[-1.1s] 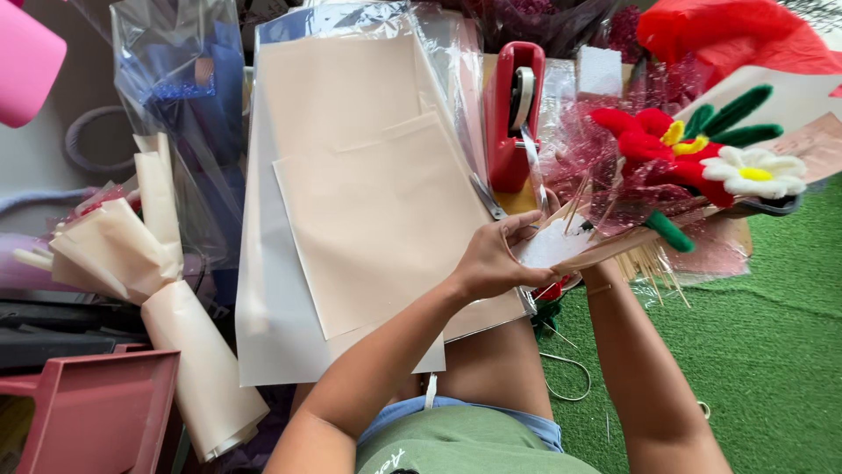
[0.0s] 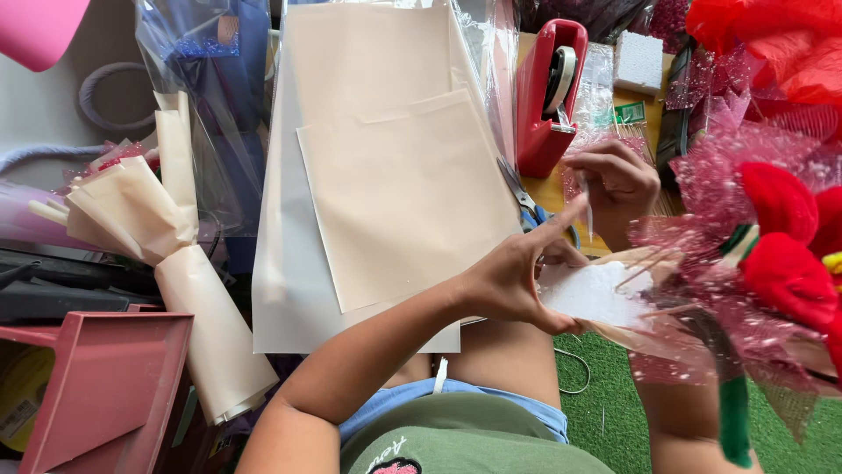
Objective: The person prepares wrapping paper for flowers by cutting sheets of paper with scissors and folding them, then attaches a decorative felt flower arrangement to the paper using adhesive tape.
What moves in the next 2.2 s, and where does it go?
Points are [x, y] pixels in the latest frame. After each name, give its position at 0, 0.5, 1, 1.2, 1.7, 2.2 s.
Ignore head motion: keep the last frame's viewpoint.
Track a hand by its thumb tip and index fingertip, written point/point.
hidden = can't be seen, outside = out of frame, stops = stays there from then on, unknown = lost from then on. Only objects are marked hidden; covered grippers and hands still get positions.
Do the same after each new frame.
felt flower bouquet with beige wrapping paper: [737, 283] [720, 294] [575, 143] [573, 156] [545, 133] [503, 121]
strip of clear adhesive tape: [587, 211] [579, 236] [555, 269] [544, 284] [518, 261] [529, 257]
left hand: [572, 330]/[583, 197] [553, 327]/[570, 195] [498, 277]/[500, 229] [502, 295]/[492, 237] [511, 265]/[488, 222] [486, 262]/[488, 227]
right hand: [574, 154]/[564, 167] [599, 213]/[571, 201] [576, 295]/[576, 294] [552, 302]/[552, 301] [526, 263]/[527, 265] [559, 258]/[557, 250]

